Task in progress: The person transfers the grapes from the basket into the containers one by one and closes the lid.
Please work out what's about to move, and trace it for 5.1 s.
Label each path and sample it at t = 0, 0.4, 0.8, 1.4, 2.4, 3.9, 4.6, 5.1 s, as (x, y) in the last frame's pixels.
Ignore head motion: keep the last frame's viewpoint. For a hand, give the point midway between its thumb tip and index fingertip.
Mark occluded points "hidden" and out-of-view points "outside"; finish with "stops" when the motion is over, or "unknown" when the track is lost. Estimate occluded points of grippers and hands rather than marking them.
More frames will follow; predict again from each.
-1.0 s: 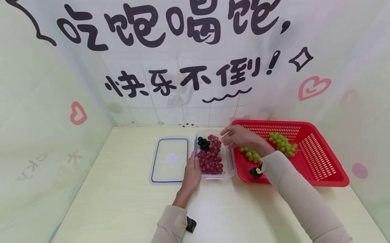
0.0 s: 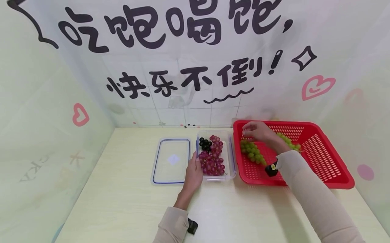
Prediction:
right hand: (237, 132) (242, 133) (245, 134) (247, 138) (242, 143) (243, 142) (244, 137) (245, 135)

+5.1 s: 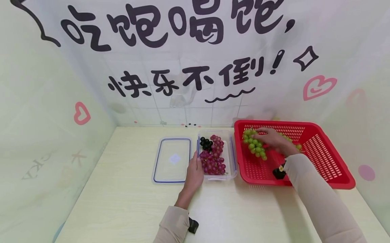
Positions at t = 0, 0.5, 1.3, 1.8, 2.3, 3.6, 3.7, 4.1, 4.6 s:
bunch of green grapes: (254, 144) (253, 143) (251, 138) (248, 134) (239, 132) (225, 142) (224, 142) (222, 145) (222, 154)
right hand: (246, 134) (245, 133) (244, 128) (241, 123) (234, 121) (218, 133) (218, 134) (217, 138) (216, 143)

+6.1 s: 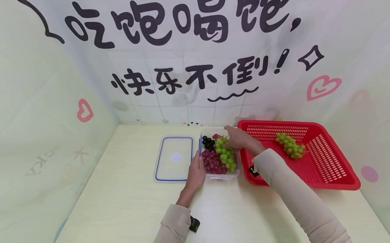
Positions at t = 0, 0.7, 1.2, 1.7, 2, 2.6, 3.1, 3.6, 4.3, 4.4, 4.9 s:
bunch of green grapes: (291, 146) (291, 146) (291, 146) (291, 146) (291, 146) (291, 146) (291, 146) (289, 144) (284, 146) (284, 146) (279, 144)
right hand: (218, 137) (227, 127) (234, 126) (246, 126) (256, 127) (270, 135) (278, 140) (279, 144) (273, 144) (272, 143) (268, 139)

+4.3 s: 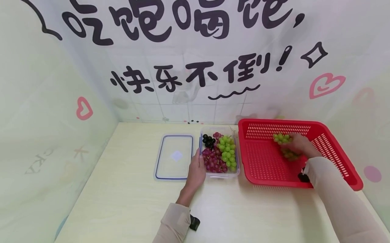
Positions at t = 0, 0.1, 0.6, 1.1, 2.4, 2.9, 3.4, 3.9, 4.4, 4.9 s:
bunch of green grapes: (287, 146) (286, 147) (281, 144) (269, 136) (230, 134) (219, 139) (212, 143) stops
right hand: (275, 143) (274, 142) (270, 138) (259, 131) (224, 127) (214, 132) (208, 137) (206, 140) (206, 138) (210, 136)

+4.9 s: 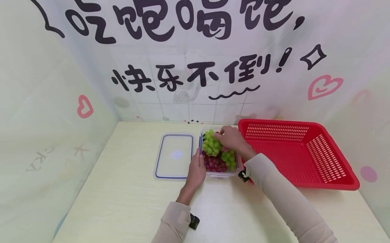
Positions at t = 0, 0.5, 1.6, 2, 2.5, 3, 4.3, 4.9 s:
left hand: (195, 150) (195, 150) (191, 150) (172, 147) (154, 149) (155, 155) (150, 154) (147, 148)
right hand: (211, 135) (216, 138) (212, 143) (190, 150) (181, 156) (180, 157) (179, 154) (180, 148)

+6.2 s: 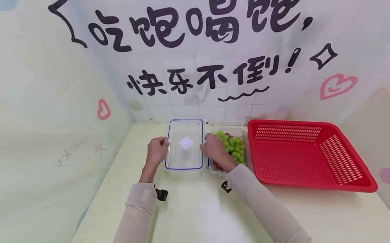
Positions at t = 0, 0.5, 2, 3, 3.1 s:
clear lid with blue rim: (185, 144) (195, 135) (218, 124) (223, 116) (223, 115)
left hand: (163, 140) (172, 132) (193, 121) (198, 116) (198, 115)
right hand: (198, 143) (208, 134) (230, 124) (237, 118) (237, 117)

